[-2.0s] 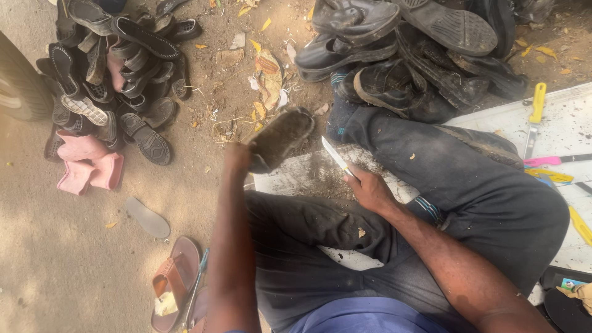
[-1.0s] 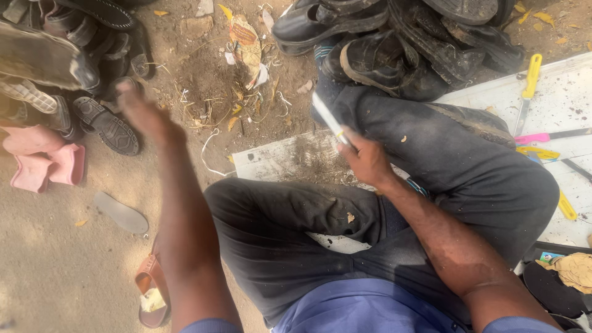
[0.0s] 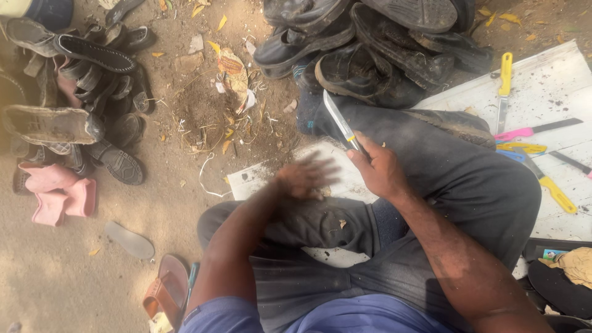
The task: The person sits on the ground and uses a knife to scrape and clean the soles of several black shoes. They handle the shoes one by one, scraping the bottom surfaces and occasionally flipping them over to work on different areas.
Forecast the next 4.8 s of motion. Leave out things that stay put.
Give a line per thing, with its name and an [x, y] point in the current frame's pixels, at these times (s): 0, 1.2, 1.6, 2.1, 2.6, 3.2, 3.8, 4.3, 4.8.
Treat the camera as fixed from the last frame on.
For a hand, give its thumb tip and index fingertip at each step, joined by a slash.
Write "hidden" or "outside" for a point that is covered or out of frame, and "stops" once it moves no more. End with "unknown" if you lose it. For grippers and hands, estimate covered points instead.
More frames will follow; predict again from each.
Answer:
knife with yellow handle and shiny blade: [346, 130] [429, 104] [371, 128] [323, 157] [318, 167] [313, 174] [294, 173] [296, 174] [306, 179]
black shoe with brown-edged sole: [358, 74] [331, 105] [271, 155] [278, 154] [284, 146] [275, 144] [278, 151] [278, 149] [275, 146]
left hand: [325, 196]/[338, 174] [334, 127]/[326, 129] [272, 174]/[258, 175] [292, 175]/[285, 172] [293, 172]/[294, 172] [292, 173]/[288, 176] [290, 183]/[291, 180] [288, 179]/[287, 182] [286, 174]/[283, 176]
right hand: [352, 150]/[357, 129] [412, 120]/[413, 108] [362, 151]/[363, 136] [328, 181]/[327, 165] [323, 186]/[326, 169] [325, 189]/[324, 172] [306, 184]/[304, 170] [311, 186]/[309, 173] [318, 190]/[314, 175]

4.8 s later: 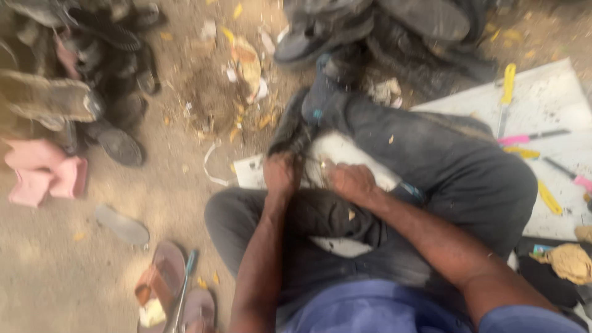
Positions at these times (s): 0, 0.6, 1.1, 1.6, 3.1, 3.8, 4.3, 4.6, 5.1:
knife with yellow handle and shiny blade: [319, 163] [315, 170] [318, 177] [353, 185] [356, 188] [335, 162] [328, 175] [331, 156] [332, 155]
black shoe with brown-edged sole: [290, 130] [293, 129] [305, 134] [331, 140] [338, 144] [302, 150] [300, 149] [299, 151] [306, 144]
left hand: [300, 156]/[296, 159] [302, 157]/[298, 154] [314, 158]/[311, 160] [344, 150]/[348, 154] [341, 161]/[338, 162] [320, 135]/[319, 135] [304, 129]/[307, 129] [314, 122]/[308, 127] [313, 132]/[305, 140]
right hand: [330, 174]/[326, 160] [324, 177]/[323, 183] [321, 185]/[315, 184] [355, 198]/[356, 193] [352, 198]/[351, 200] [335, 172]/[338, 169] [327, 181]/[328, 181] [330, 163]/[331, 159] [332, 162]/[331, 151]

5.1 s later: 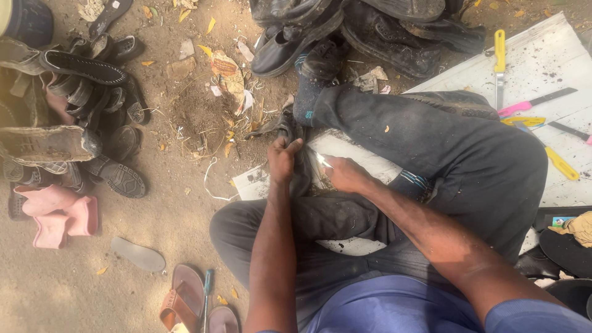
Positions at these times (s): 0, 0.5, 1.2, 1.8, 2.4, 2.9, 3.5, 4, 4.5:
knife with yellow handle and shiny blade: [323, 161] [321, 171] [329, 177] [341, 183] [334, 181] [337, 193] [335, 184] [325, 195] [313, 202]
left hand: [300, 141]/[292, 150] [290, 142]/[288, 146] [317, 152]/[303, 163] [312, 146]/[306, 157] [305, 147]/[303, 158] [307, 148]/[303, 157] [296, 149]/[294, 158] [295, 150]/[292, 161] [259, 174]/[257, 174]
right hand: [323, 168]/[321, 156] [326, 181]/[325, 174] [329, 180]/[331, 179] [347, 196]/[348, 196] [338, 189]/[340, 188] [335, 200]/[337, 195] [331, 197]/[328, 194] [317, 202]/[321, 194] [311, 211]/[316, 192]

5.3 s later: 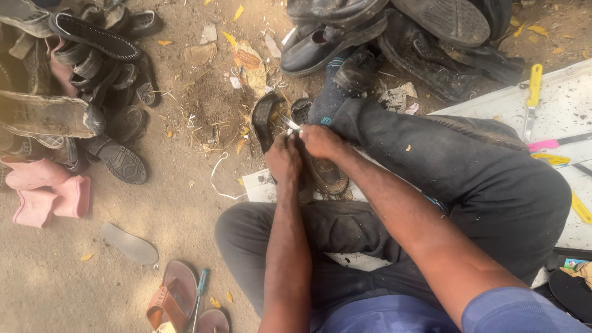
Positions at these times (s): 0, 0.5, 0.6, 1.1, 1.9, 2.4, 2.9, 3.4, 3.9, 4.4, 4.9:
knife with yellow handle and shiny blade: [293, 125] [310, 148] [323, 177] [324, 180] [344, 184] [356, 165] [363, 159] [359, 162] [376, 153] [361, 164] [363, 170]
black shoe with brown-edged sole: [320, 155] [320, 155] [320, 155] [320, 155] [320, 155] [317, 143] [160, 98] [21, 66] stops
black leather shoe upper: [270, 130] [266, 132] [265, 135] [259, 152] hidden hidden hidden hidden hidden hidden hidden
dusty black leather shoe: [333, 9] [333, 9] [333, 9] [333, 9] [333, 9] [333, 9] [333, 9] outside [286, 157] [285, 154] [315, 142]
left hand: [289, 135]/[288, 137] [289, 139]/[288, 141] [285, 139]/[284, 142] [288, 151]/[286, 154] [547, 292]/[559, 260] [317, 165]/[309, 169] [168, 132]/[173, 138] outside/[340, 1] [339, 155]/[325, 142] [269, 161]/[266, 153] [321, 156]/[310, 152]
right hand: [302, 135]/[304, 133] [311, 160]/[314, 156] [323, 181]/[324, 173] [332, 191]/[335, 193] [355, 197]/[349, 181] [362, 181]/[359, 171] [370, 180]/[369, 163] [365, 178]/[363, 162] [378, 174]/[374, 158] [365, 185]/[360, 168] [369, 190]/[369, 174]

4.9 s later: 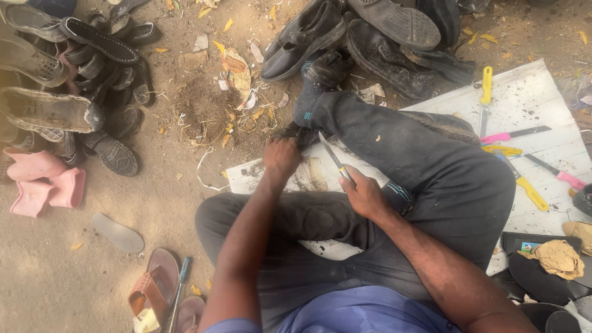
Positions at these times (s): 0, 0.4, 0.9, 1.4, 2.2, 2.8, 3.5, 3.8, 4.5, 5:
knife with yellow handle and shiny blade: [337, 162] [306, 160] [304, 162] [296, 152] [299, 163] [287, 185] [308, 196] [337, 170] [353, 155] [361, 141]
dusty black leather shoe: [296, 139] [297, 142] [292, 142] [294, 142] [294, 139] [295, 143] [299, 147] [313, 161] [315, 161] [292, 133]
left hand: [302, 152]/[292, 149] [292, 160]/[290, 163] [290, 160]/[291, 161] [293, 157]/[289, 160] [293, 153]/[289, 150] [290, 151]/[289, 148] [276, 161]/[283, 160] [295, 189]/[296, 183] [325, 205]/[323, 202] [333, 154]/[332, 154]
right hand: [342, 179]/[343, 166] [315, 174]/[318, 165] [312, 177]/[315, 171] [304, 166]/[308, 160] [299, 170]/[299, 178] [288, 192]/[285, 199] [314, 209]/[311, 210] [338, 186]/[334, 188] [354, 168]/[347, 163] [359, 159]/[353, 153]

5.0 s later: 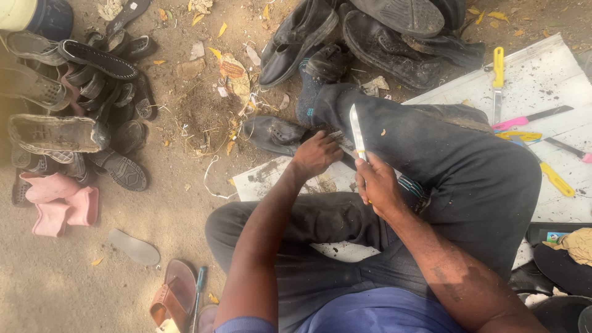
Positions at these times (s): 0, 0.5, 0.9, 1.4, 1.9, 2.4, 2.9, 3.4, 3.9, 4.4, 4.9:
knife with yellow handle and shiny blade: [359, 142] [352, 166] [358, 174] [329, 152] [327, 178] [311, 175] [322, 183] [323, 160] [311, 163] [310, 190] [335, 184]
dusty black leather shoe: [289, 138] [280, 133] [278, 136] [276, 136] [277, 135] [277, 137] [277, 140] [278, 169] [273, 165] [272, 165] [278, 166]
left hand: [332, 155]/[331, 155] [316, 142]/[315, 144] [312, 144]/[312, 149] [311, 145]/[311, 150] [302, 142]/[304, 144] [281, 138]/[284, 135] [295, 157]/[300, 154] [311, 142]/[304, 143] [299, 140]/[300, 146] [283, 137]/[284, 135] [306, 161]/[291, 162]
right hand: [358, 161]/[351, 155] [359, 179]/[361, 189] [366, 186]/[371, 193] [331, 158]/[338, 166] [325, 182]/[331, 186] [311, 186]/[313, 188] [321, 189]/[326, 199] [322, 164]/[327, 168] [310, 171]/[313, 172] [307, 199]/[311, 198] [339, 196]/[344, 199]

